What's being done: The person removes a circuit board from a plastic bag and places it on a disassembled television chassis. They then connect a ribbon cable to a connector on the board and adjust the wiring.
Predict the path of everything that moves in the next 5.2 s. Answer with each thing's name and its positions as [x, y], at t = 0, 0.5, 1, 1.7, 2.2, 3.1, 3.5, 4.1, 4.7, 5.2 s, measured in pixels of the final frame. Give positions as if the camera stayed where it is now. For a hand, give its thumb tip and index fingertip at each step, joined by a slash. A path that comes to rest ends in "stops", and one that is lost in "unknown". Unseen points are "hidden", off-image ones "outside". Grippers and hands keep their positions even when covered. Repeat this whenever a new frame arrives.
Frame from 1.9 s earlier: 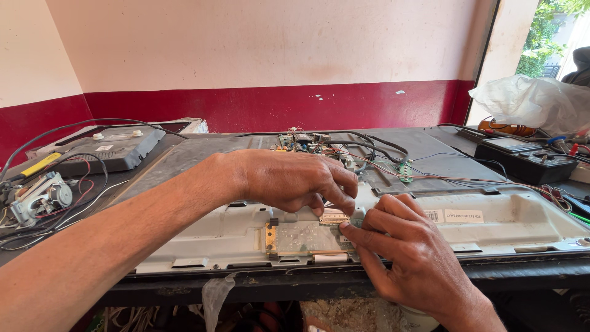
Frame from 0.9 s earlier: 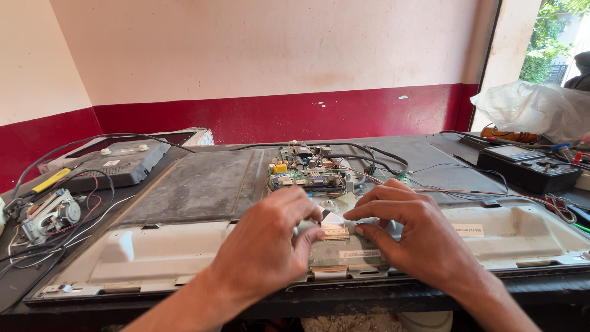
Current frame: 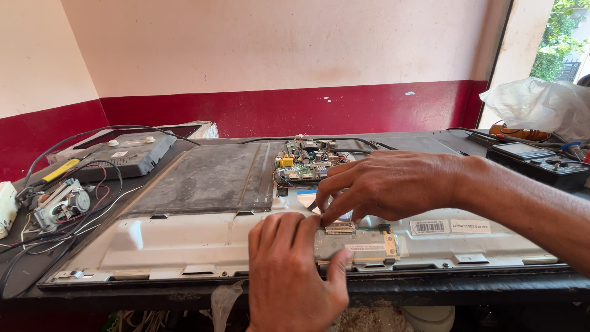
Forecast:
white ribbon cable with blue tip and black stripes: [314, 205] [317, 202] [314, 199] [313, 198] [308, 198] stops
left hand: [344, 256]/[318, 221] [357, 270]/[320, 223] [361, 271]/[320, 229] [363, 267]/[314, 232] stops

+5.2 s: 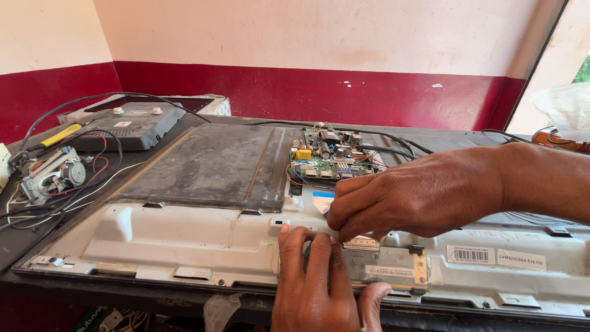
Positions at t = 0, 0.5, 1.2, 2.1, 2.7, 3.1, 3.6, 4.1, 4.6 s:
white ribbon cable with blue tip and black stripes: [324, 206] [324, 205] [327, 206] [353, 224] [355, 225] [349, 228] stops
left hand: [383, 294]/[332, 242] [385, 294]/[332, 244] [387, 294]/[334, 243] [320, 232]/[329, 184] [331, 210]/[344, 197] [323, 176]/[331, 146] [308, 193]/[303, 133] [286, 181]/[291, 168] [294, 136]/[273, 161]
right hand: [380, 241]/[338, 239] [375, 249]/[340, 239] [377, 251]/[341, 242] [471, 251]/[482, 189] [474, 316]/[538, 236] outside/[583, 248] [452, 268]/[493, 197] [429, 178]/[427, 172] [371, 147]/[379, 140]

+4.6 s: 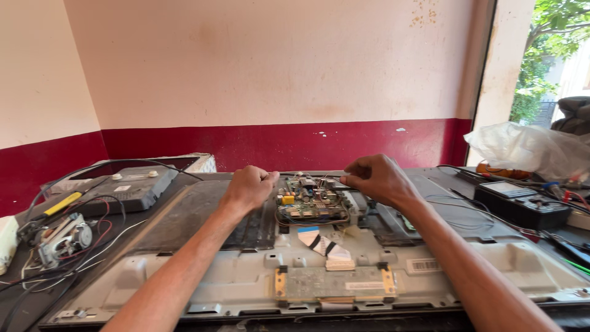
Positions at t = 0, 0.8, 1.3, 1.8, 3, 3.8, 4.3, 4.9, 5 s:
left hand: [278, 174]/[262, 196] [284, 191]/[275, 197] [280, 174]/[280, 177] [275, 171]/[279, 171] [273, 188]/[275, 177] stops
right hand: [341, 178]/[348, 172] [346, 194]/[346, 188] [347, 199]/[339, 179] [351, 195]/[342, 168] [354, 182]/[354, 174] stops

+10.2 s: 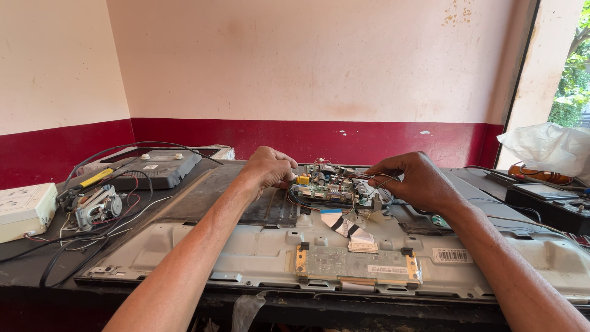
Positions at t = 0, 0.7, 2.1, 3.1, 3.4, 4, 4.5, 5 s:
left hand: [290, 178]/[296, 169] [290, 177]/[295, 169] [300, 175]/[299, 171] [301, 175]/[298, 172] [301, 177]/[299, 173] [304, 185]/[298, 177] [312, 191]/[297, 191] [314, 192]/[296, 192]
right hand: [371, 184]/[367, 176] [370, 184]/[368, 175] [371, 183]/[368, 176] [371, 180]/[370, 173] [379, 183]/[372, 166] [438, 171]/[392, 121] [343, 185]/[341, 178] [334, 192]/[331, 189]

